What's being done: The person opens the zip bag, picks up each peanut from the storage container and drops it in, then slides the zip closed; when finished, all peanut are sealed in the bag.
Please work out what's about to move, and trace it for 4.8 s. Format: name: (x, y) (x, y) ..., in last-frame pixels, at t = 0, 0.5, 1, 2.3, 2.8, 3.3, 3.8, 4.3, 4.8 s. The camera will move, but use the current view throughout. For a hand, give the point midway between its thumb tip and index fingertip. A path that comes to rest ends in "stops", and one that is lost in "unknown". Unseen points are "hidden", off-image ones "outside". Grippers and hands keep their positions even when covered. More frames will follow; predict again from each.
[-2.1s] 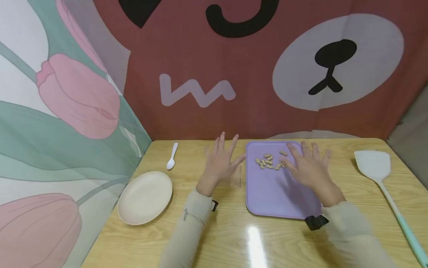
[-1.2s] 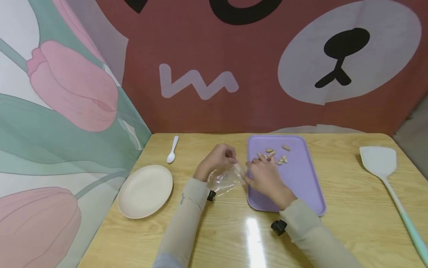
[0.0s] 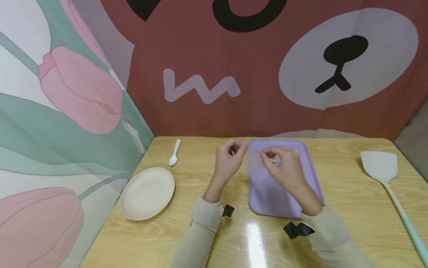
clear zip bag: (254, 160) (249, 151) (252, 162) (248, 157) (246, 160) (242, 161) (242, 160) (239, 164) (242, 164)
left hand: (248, 147) (253, 151) (254, 156) (253, 155) (252, 158) stops
right hand: (263, 155) (254, 153) (254, 154) (261, 154) (259, 157) (258, 157) (269, 149) (292, 145) (289, 153)

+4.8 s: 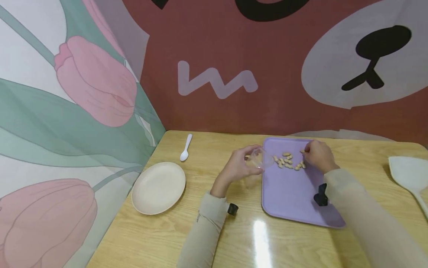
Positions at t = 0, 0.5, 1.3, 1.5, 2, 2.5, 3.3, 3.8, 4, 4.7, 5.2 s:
peanut in shell: (302, 153) (300, 143) (261, 148) (257, 151) hidden hidden hidden hidden hidden hidden hidden
peanut in shell: (303, 166) (303, 166) (303, 166) (303, 166) (303, 166) (303, 166) (302, 166) (303, 164) (301, 150) (258, 151) hidden
right hand: (307, 154) (303, 144) (265, 150) (263, 152) (261, 153) (292, 146) (304, 164) (306, 161) (302, 150) (259, 151) (258, 152)

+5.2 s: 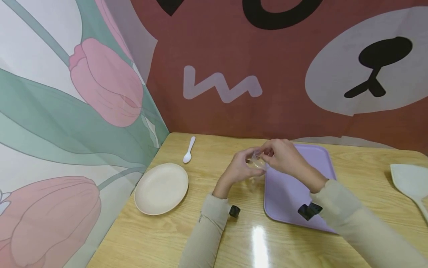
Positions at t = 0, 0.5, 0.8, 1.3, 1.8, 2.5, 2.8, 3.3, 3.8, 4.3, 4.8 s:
peanut in shell: (300, 173) (300, 173) (300, 173) (300, 173) (297, 174) (296, 161) (273, 150) (260, 153) hidden hidden hidden
right hand: (262, 155) (268, 153) (289, 152) (299, 171) (298, 175) (295, 162) (276, 152) (262, 156) (260, 156) (278, 151) (291, 168)

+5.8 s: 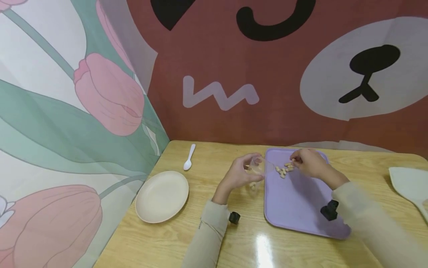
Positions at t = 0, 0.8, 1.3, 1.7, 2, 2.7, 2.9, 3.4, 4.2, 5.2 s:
peanut in shell: (292, 161) (258, 159) hidden hidden hidden hidden hidden hidden hidden hidden
peanut in shell: (290, 169) (290, 169) (290, 169) (290, 169) (290, 169) (290, 169) (288, 170) (289, 171) (260, 160) hidden
right hand: (293, 162) (262, 159) (260, 164) (263, 161) (275, 155) (289, 170) (289, 171) (290, 171) (263, 161) (264, 159)

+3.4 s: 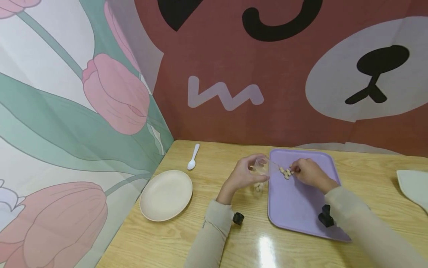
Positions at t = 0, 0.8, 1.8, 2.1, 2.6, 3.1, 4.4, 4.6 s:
peanut in shell: (293, 172) (264, 160) hidden hidden hidden hidden hidden hidden
peanut in shell: hidden hidden hidden (296, 168) (295, 168) (296, 169) (264, 159) hidden
right hand: (295, 172) (267, 162) (268, 160) (286, 155) (297, 168) (296, 170) (265, 162) (265, 162)

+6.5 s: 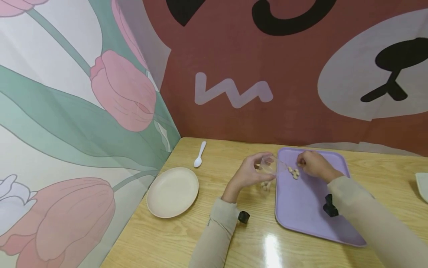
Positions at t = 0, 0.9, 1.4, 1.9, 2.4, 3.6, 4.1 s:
peanut in shell: (300, 163) (277, 149) (268, 159) hidden hidden hidden hidden
peanut in shell: (295, 176) (295, 176) (295, 176) (295, 176) (295, 176) (294, 174) (291, 153)
right hand: (301, 165) (280, 154) (271, 163) (270, 164) (288, 154) (295, 177) (290, 155)

